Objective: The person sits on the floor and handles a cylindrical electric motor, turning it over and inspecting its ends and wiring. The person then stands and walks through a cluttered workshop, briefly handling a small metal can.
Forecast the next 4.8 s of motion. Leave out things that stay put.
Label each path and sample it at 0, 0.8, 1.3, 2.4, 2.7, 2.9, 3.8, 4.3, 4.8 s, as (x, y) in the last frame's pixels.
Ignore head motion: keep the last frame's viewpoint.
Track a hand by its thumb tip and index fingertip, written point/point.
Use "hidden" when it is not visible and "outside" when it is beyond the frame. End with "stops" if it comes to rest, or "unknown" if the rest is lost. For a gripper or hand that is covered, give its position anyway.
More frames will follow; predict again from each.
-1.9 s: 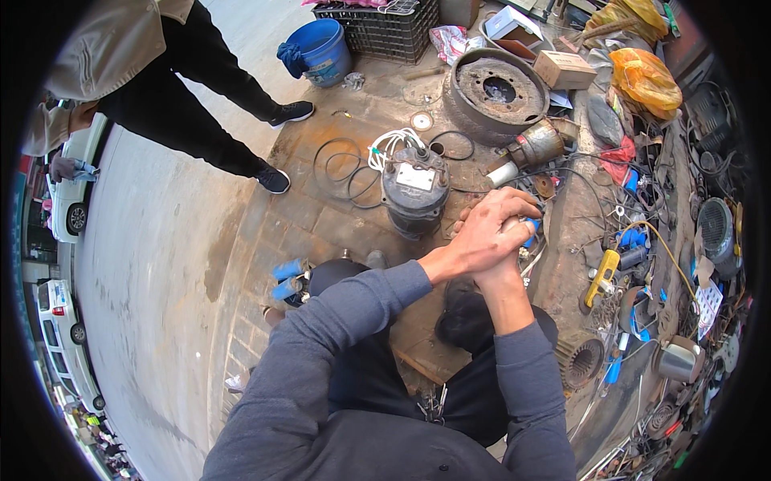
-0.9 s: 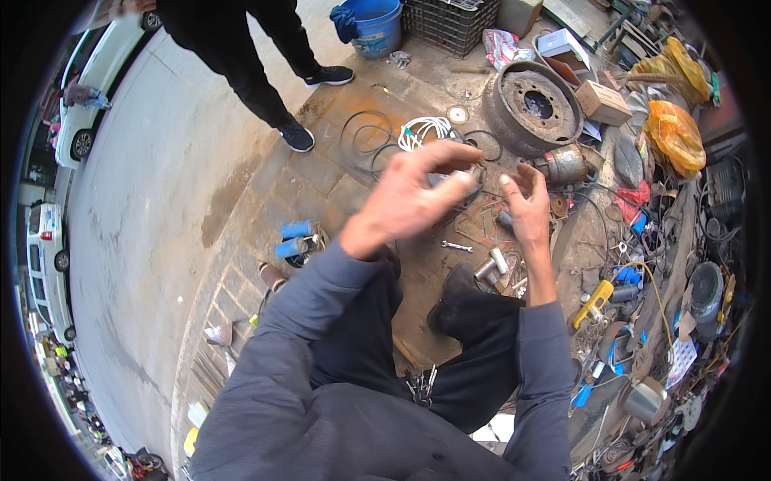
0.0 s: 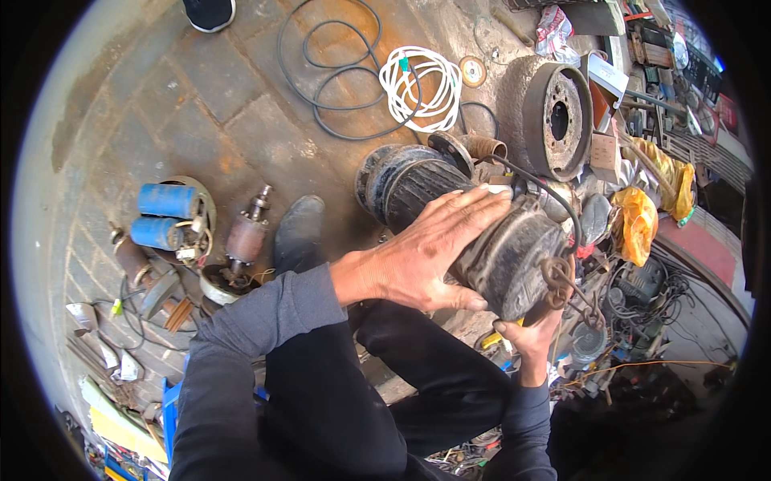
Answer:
dark cylindrical electric pump motor: (470, 228) (466, 224) (469, 222) (471, 226) (469, 222) (469, 222) (468, 223) (469, 227) (507, 246)
left hand: (477, 312)/(504, 201) (490, 306)/(509, 203) (486, 290)/(507, 207) unknown
right hand: (497, 326)/(566, 252) (496, 329)/(571, 265) (496, 328)/(569, 265) (493, 344)/(567, 271) (495, 338)/(572, 271) (495, 340)/(569, 271) (493, 341)/(571, 269) (482, 337)/(568, 264) (558, 297)/(524, 233)

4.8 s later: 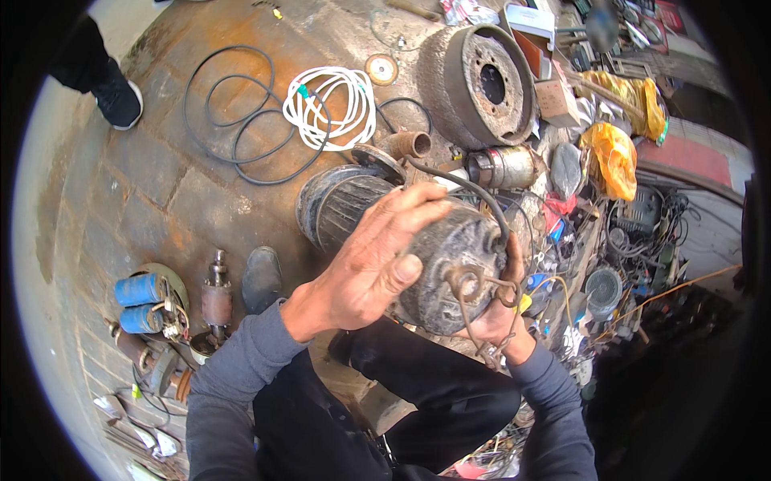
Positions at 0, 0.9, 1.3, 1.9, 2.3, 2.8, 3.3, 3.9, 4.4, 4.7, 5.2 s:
dark cylindrical electric pump motor: (428, 250) (426, 258) (422, 254) (416, 245) (415, 245) (419, 248) (425, 250) (401, 235) (404, 221) stops
left hand: (422, 263)/(445, 203) (417, 206)/(446, 193) (422, 205)/(453, 191) (434, 203)/(462, 191) (433, 205)/(463, 192) (430, 207)/(459, 194) (425, 211)/(456, 193) (372, 175)/(381, 150) (551, 392)/(555, 346) (574, 416)/(568, 405) (453, 341)/(439, 337)
right hand: (513, 286)/(467, 221) (420, 329)/(496, 232) (433, 334)/(495, 225) (432, 316)/(510, 231) (435, 322)/(508, 233) (436, 321)/(507, 230) (436, 321)/(505, 231) (424, 307)/(506, 232) (594, 426)/(580, 389) (567, 435)/(565, 409) (498, 409)/(475, 386)

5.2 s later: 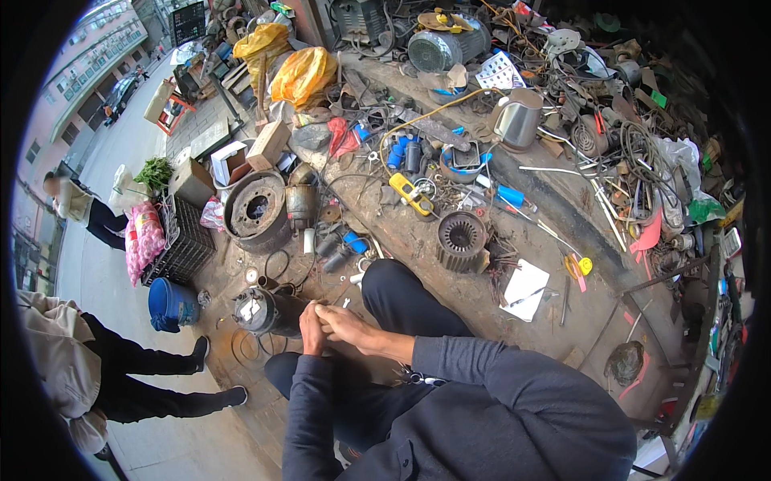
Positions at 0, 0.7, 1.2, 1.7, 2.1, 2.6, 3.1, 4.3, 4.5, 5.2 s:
left hand: (313, 303)/(326, 303) (325, 309)/(328, 298) (330, 325)/(324, 318) (324, 329)/(320, 322) (319, 305)/(315, 296) (338, 284)/(335, 275) (321, 295)/(318, 286) (308, 293)/(302, 282) (308, 292)/(304, 279) (315, 292)/(310, 287)
right hand: (315, 304)/(310, 309) (326, 303)/(314, 314) (354, 336)/(368, 337) (358, 348)/(372, 351) (355, 358)/(367, 360) (365, 355)/(376, 358) (366, 353)/(380, 356) (308, 427)/(307, 412) (311, 436)/(310, 418) (357, 260)/(364, 255)

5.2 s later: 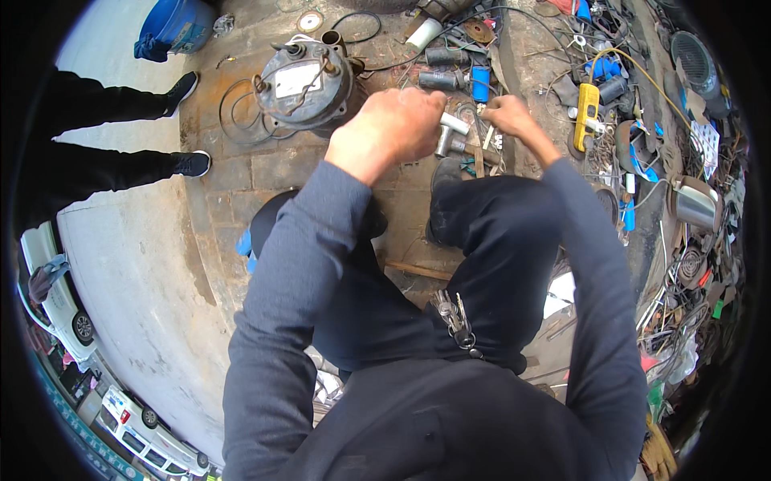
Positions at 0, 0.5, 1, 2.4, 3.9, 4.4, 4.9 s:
small white cylindrical capacitor can: (454, 123) (472, 114) (494, 103) (448, 124) (467, 115) (467, 115) hidden
left hand: (430, 127)/(424, 110) (426, 156)/(431, 137) (440, 130)/(431, 116) (490, 152)/(487, 118) (452, 92)/(457, 114) (478, 76)/(470, 100) (651, 268)/(634, 278)
right hand: (480, 113)/(488, 113) (442, 126)/(448, 114) (517, 91)/(501, 87) (466, 109)/(465, 112) (456, 459)/(445, 459) (463, 464)/(456, 462) (570, 437)/(568, 435)

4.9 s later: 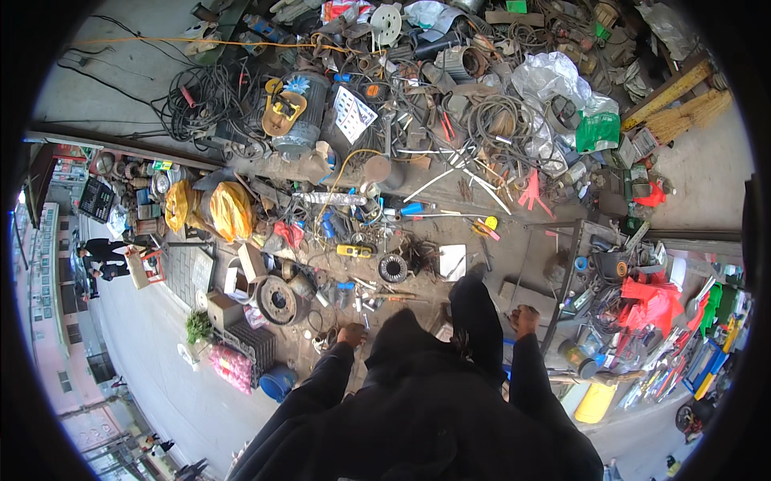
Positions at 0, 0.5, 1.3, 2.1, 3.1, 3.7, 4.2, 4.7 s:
left hand: (360, 326)/(365, 328) (375, 335)/(378, 333) (355, 184)/(355, 186) (346, 215)/(353, 216) (302, 107)/(304, 106) (300, 33)/(301, 34) (319, 26)/(326, 26) outside
right hand: (521, 306)/(518, 307) (534, 275)/(533, 276) (585, 249)/(583, 257) (553, 148)/(556, 153) (498, 72)/(505, 76) (487, 46)/(492, 49) (485, 4)/(483, 9) outside

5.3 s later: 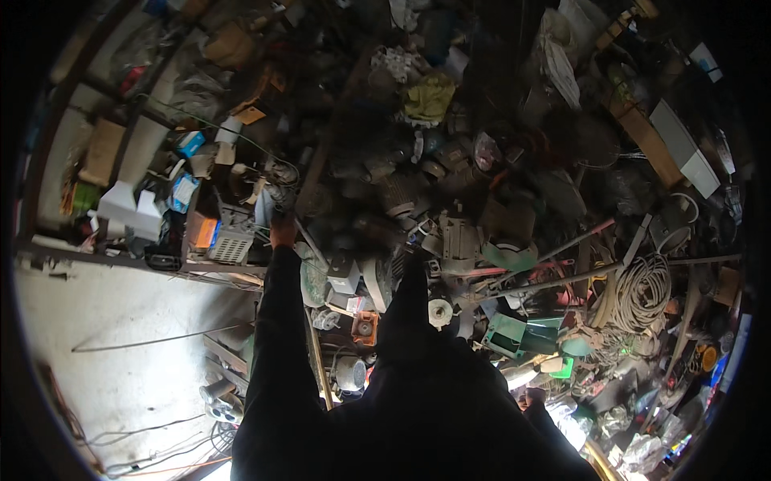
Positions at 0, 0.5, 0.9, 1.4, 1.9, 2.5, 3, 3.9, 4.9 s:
left hand: (292, 220)/(285, 213) (305, 228)/(314, 229) (315, 225)/(319, 229) (302, 218)/(312, 231) (305, 234)/(301, 234) (351, 132)/(347, 139) (410, 41)/(406, 47) (445, 23)/(439, 23) outside
right hand: (526, 387)/(526, 389) (528, 382)/(524, 383) (530, 349)/(530, 354) (521, 345)/(523, 350) (526, 257)/(526, 260) (547, 143)/(549, 156) (518, 147)/(520, 160) (530, 17)/(527, 20) outside

